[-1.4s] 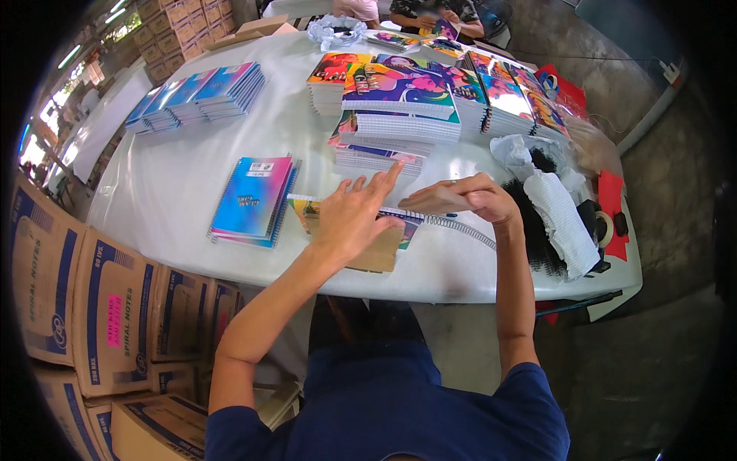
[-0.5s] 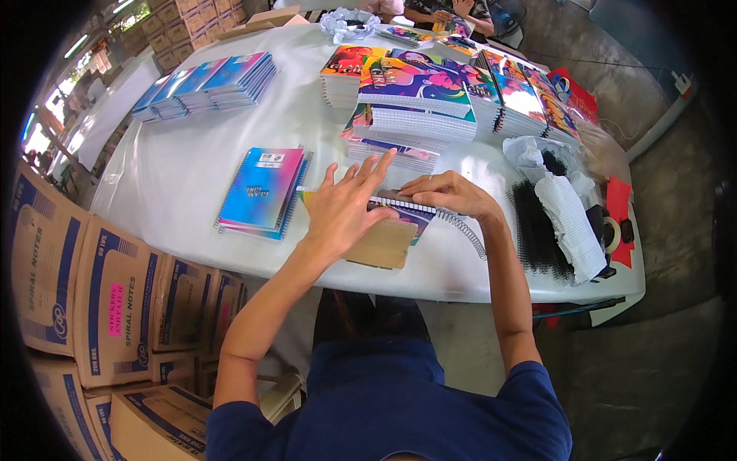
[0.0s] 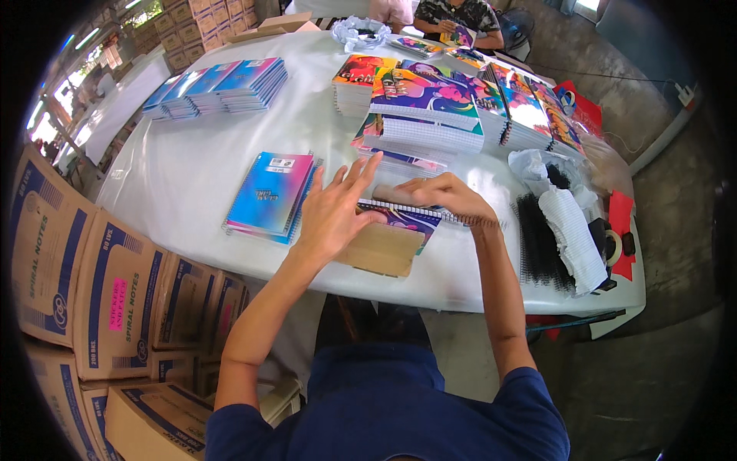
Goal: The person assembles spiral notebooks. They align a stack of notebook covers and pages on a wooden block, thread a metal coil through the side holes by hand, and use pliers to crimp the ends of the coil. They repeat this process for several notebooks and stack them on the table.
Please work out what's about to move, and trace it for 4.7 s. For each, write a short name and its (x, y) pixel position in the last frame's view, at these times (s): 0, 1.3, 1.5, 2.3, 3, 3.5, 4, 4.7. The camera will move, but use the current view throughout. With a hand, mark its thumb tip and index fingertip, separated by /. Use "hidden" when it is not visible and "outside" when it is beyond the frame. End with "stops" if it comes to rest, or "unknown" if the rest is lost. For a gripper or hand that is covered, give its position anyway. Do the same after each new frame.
Glam Girl notebook: (378, 227) (384, 221) (385, 220) (384, 204) (369, 204) (363, 201) (276, 163) (268, 186)
brown rubbing pad: (394, 195) (363, 188) (355, 184) (505, 205) stops
blue-handled pliers: hidden hidden hidden (447, 207) (418, 269) (406, 279) (459, 222) (467, 226)
black spiral coil: (426, 212) (392, 207) (394, 207) (418, 224) (406, 213) (402, 213) (306, 154) hidden
left hand: (380, 222)/(378, 155) (348, 204)/(318, 164) (344, 203)/(323, 164) (392, 259)/(397, 214) (388, 243)/(396, 206) (377, 243)/(392, 206) (277, 202)/(282, 168) (346, 159)/(347, 123)
right hand: (415, 198)/(406, 196) (384, 192)/(378, 191) (380, 186)/(371, 186) (444, 218)/(450, 201) (411, 278)/(417, 252) (404, 283)/(396, 284) (464, 216)/(469, 205) (464, 104)/(481, 111)

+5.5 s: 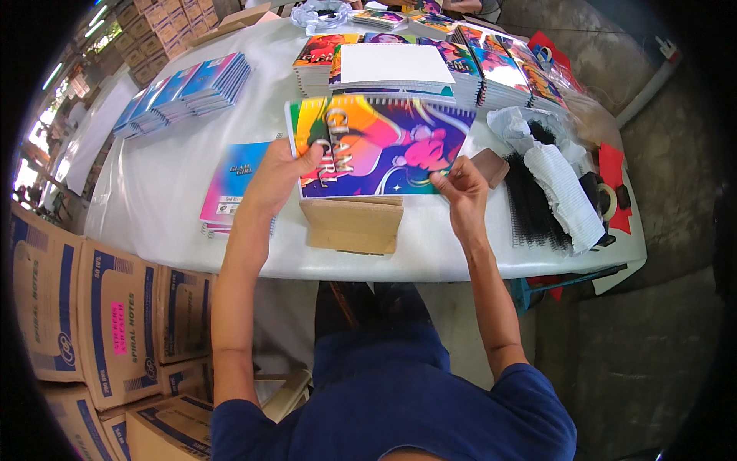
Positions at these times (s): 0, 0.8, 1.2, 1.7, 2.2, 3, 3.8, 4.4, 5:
Glam Girl notebook: (378, 148) (355, 197) (353, 196) (354, 199) (355, 197) (363, 194) (363, 194) (353, 201) (351, 203)
white punched cover sheet: (394, 63) (394, 63) (397, 57) (397, 147) hidden hidden hidden hidden hidden
black spiral coil: hidden hidden hidden hidden hidden hidden (509, 207) (459, 198) (462, 211)
left hand: (322, 149)/(329, 140) (305, 195)/(313, 167) (295, 196)/(291, 162) (307, 201)/(287, 148) (314, 201)/(289, 153) (261, 198)/(236, 170) (358, 192)/(342, 138) (411, 198)/(418, 167) (416, 205)/(428, 171)
right hand: (430, 174)/(448, 181) (452, 126)/(449, 126) (438, 75)/(455, 71) (445, 189)/(457, 199) (414, 219)/(418, 180) (493, 170)/(502, 168) (507, 158)/(506, 152) (429, 196)/(426, 183) (433, 204)/(438, 194)

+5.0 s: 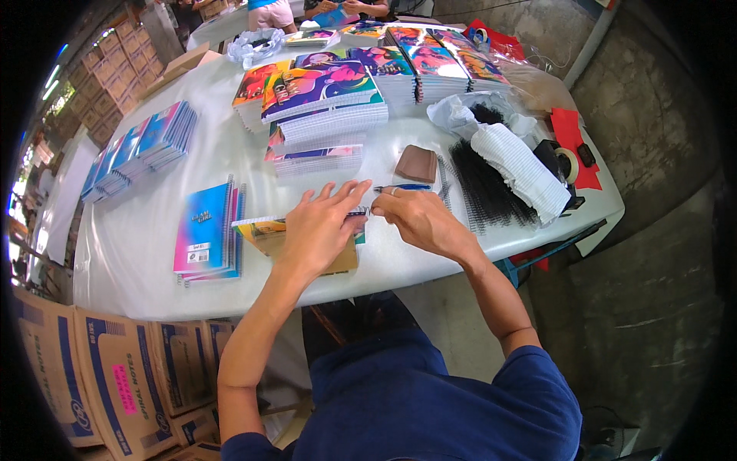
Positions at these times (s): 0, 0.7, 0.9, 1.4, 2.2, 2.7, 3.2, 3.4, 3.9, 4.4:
Glam Girl notebook: (302, 230) (296, 234) (294, 233) (296, 228) (293, 228) (291, 224) (310, 222) (313, 221) (319, 218) (321, 211)
brown rubbing pad: (416, 164) (406, 155) (359, 199) (357, 188) (321, 180) (297, 191) (299, 202) (289, 203) (280, 199) (346, 180)
black spiral coil: (409, 213) (401, 199) (401, 223) (383, 200) (347, 201) (332, 205) (328, 207) (327, 208) (315, 205) (317, 195)
left hand: (363, 218)/(368, 183) (360, 227)/(360, 172) (356, 224)/(338, 156) (343, 225)/(319, 149) (301, 228)/(263, 160) (271, 219)/(198, 181) (279, 221)/(220, 193) (276, 220)/(230, 193) (266, 221)/(229, 198) (256, 193)/(279, 184)
right hand: (379, 214)/(382, 203) (410, 169)/(401, 155) (377, 200)/(365, 194) (363, 205)/(351, 195) (350, 155)/(321, 170) (308, 182)/(300, 187) (310, 200)/(304, 200) (306, 202)/(305, 198) (297, 184)/(294, 187) (356, 200)/(351, 190)

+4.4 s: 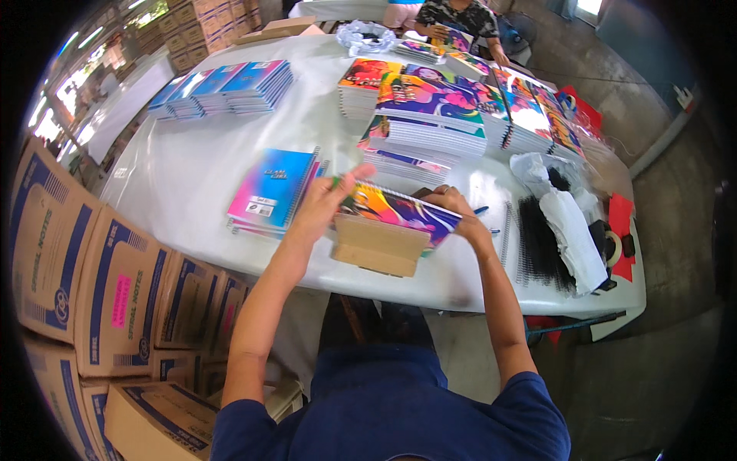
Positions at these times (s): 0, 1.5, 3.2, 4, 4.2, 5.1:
Glam Girl notebook: (397, 213) (315, 187) (269, 186) stops
Glam Girl notebook: (428, 97) (428, 97) (426, 94) (404, 206) (372, 218) (371, 222)
brown rubbing pad: (424, 194) (425, 210) stops
black spiral coil: (405, 197) (335, 148) hidden (303, 190) stops
black spiral coil: (507, 235) (507, 235) (507, 235) (507, 235) (507, 235) (490, 224)
left hand: (351, 174)/(369, 175) (311, 161)/(304, 136) (305, 148)/(289, 115) (358, 194)/(369, 178) (329, 217)/(316, 187) (430, 225)/(441, 196)
right hand: (424, 215)/(422, 205) (465, 213)/(465, 206) (472, 113)/(484, 114) (429, 239)/(433, 223) (445, 234)/(440, 227) (453, 222)/(448, 215)

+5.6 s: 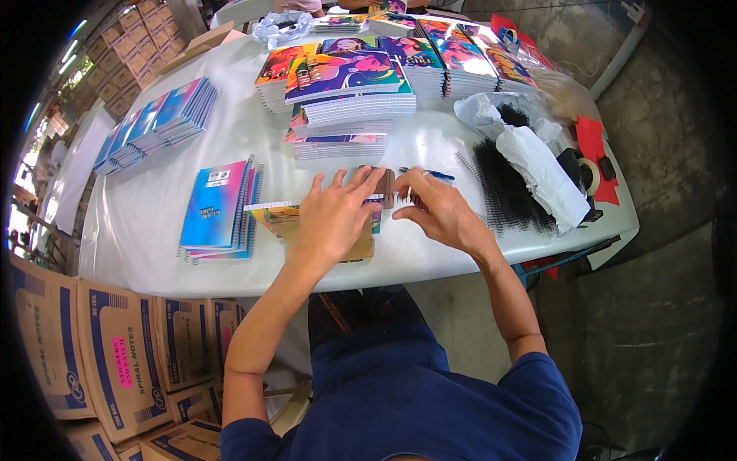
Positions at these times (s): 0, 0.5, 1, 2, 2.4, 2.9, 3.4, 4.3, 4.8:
brown rubbing pad: (383, 184) (378, 179) (366, 184) (381, 189) (381, 189) (381, 189) (380, 183) (379, 175) (373, 168)
black spiral coil: (415, 201) (413, 212) (403, 193) (418, 195) (410, 194) (414, 200) (396, 206) (411, 204) (406, 194)
left hand: (379, 207)/(383, 170) (382, 216)/(383, 161) (365, 207)/(344, 134) (363, 202)/(366, 172) (364, 205)/(370, 173) (366, 207)/(371, 177) (378, 217)/(386, 179) (358, 209)/(345, 140) (345, 210)/(329, 142)
right hand: (401, 203)/(398, 195) (383, 202)/(371, 178) (397, 183)/(380, 178) (383, 196)/(388, 186) (389, 202)/(392, 193) (391, 203)/(390, 194) (394, 211)/(391, 201) (394, 182)/(378, 178) (381, 167)/(360, 173)

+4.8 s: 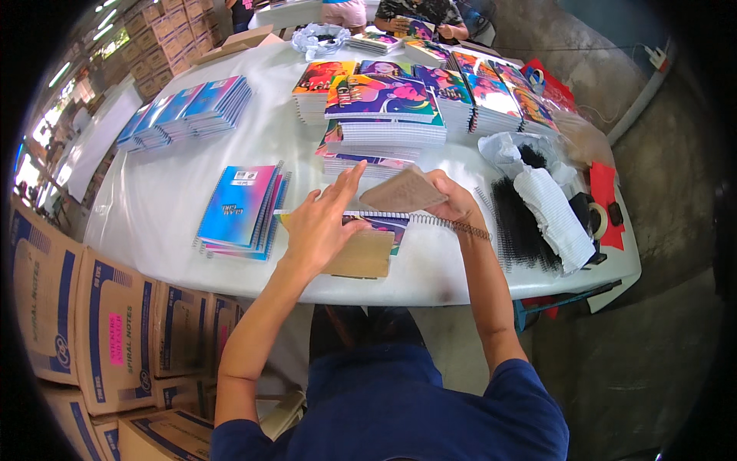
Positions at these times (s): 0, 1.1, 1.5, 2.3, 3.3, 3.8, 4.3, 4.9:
Glam Girl notebook: (343, 228) (333, 222) (345, 221) (352, 223) (324, 211) (317, 213) (229, 193) (232, 208)
brown rubbing pad: (402, 191) (345, 189) (340, 191) (369, 188) (386, 206) stops
blue-handled pliers: (450, 213) (450, 213) (450, 213) (450, 213) (386, 270) (383, 276) (452, 201) (450, 207)
black spiral coil: (428, 220) (383, 211) (369, 205) (361, 205) (366, 212) (364, 217) (261, 181) (272, 210)
left hand: (369, 227)/(365, 161) (308, 213)/(257, 166) (315, 215)/(276, 176) (313, 199)/(318, 181) (360, 251)/(360, 213) (350, 246)/(354, 211) (245, 225)/(248, 192) (287, 205)/(280, 160)
right hand: (409, 192)/(388, 195) (356, 186)/(349, 186) (357, 194)/(348, 192) (376, 200)/(374, 189) (388, 281)/(391, 251) (390, 278)/(390, 279) (455, 196)/(461, 186) (423, 95)/(442, 100)

